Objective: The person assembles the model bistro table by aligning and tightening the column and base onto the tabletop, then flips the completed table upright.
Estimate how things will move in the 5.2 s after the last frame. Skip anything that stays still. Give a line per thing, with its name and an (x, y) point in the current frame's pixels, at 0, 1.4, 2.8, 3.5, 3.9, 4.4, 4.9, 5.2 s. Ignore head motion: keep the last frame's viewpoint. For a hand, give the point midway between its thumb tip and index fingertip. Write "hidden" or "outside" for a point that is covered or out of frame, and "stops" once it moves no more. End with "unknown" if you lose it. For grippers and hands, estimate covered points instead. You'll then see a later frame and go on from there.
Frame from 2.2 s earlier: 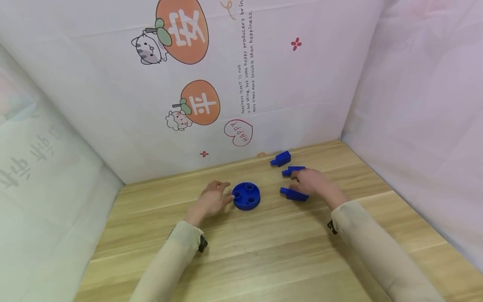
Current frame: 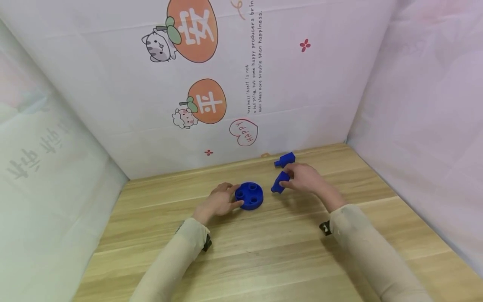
blue threaded leg: (281, 182) (254, 187) (254, 190) (252, 194) (250, 191) (252, 188) (254, 190) (254, 193)
right hand: (287, 179) (254, 184) (256, 191) (253, 195) (253, 190) (256, 188) (259, 191) (258, 193)

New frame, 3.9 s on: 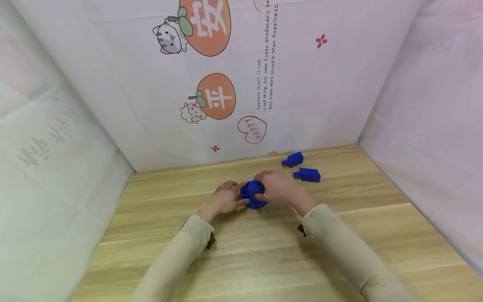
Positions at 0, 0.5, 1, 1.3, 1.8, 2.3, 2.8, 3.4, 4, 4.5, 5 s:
blue threaded leg: (257, 190) (259, 187) (262, 189) (261, 192) (261, 193) (261, 192) (259, 193) (253, 193) (247, 192) (246, 191) (242, 190)
right hand: (260, 189) (263, 187) (267, 191) (265, 192) (265, 193) (279, 185) (288, 181) (295, 177) (306, 172) (308, 174) (311, 172)

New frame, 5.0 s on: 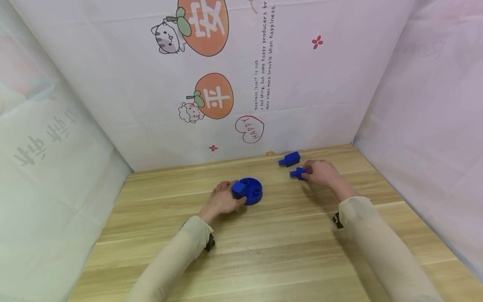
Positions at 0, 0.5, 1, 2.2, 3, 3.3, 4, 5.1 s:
blue threaded leg: (301, 174) (302, 173) (301, 174) (294, 171) (284, 172) (278, 173) (265, 181) (254, 184)
right hand: (308, 172) (310, 170) (313, 174) (305, 171) (293, 171) (286, 172) (270, 179) (259, 184)

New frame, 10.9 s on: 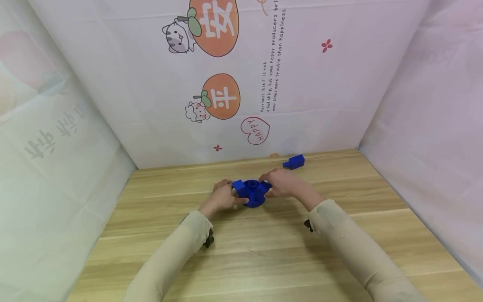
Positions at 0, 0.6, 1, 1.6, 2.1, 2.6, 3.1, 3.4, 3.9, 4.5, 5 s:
blue threaded leg: (240, 188) (241, 188) (240, 188) (240, 187) (239, 184) (240, 181) (241, 176) (242, 174) stops
blue threaded leg: (263, 189) (263, 190) (263, 190) (262, 192) (258, 192) (253, 193) (246, 192) (244, 190) (243, 191) (237, 187) (235, 186)
right hand: (267, 189) (273, 185) (286, 175) (293, 171) (295, 169) (298, 167) (300, 166) (300, 164) (300, 165) (302, 161) (303, 160)

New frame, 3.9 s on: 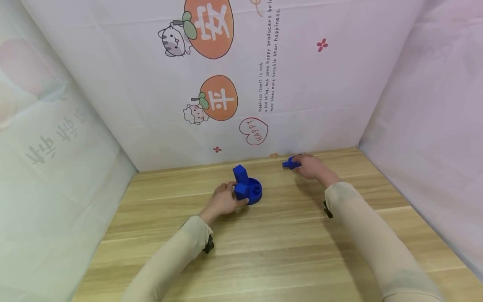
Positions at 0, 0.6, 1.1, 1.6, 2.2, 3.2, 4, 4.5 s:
blue threaded leg: (241, 191) (236, 188) (234, 186) (232, 186) (233, 186) hidden (232, 187) (232, 187)
blue threaded leg: (292, 163) (294, 163) (293, 163) (293, 163) (294, 163) (286, 159) (278, 160) (275, 162)
right hand: (299, 164) (301, 161) (302, 160) (304, 162) (305, 168) (293, 157) (283, 159) (280, 161)

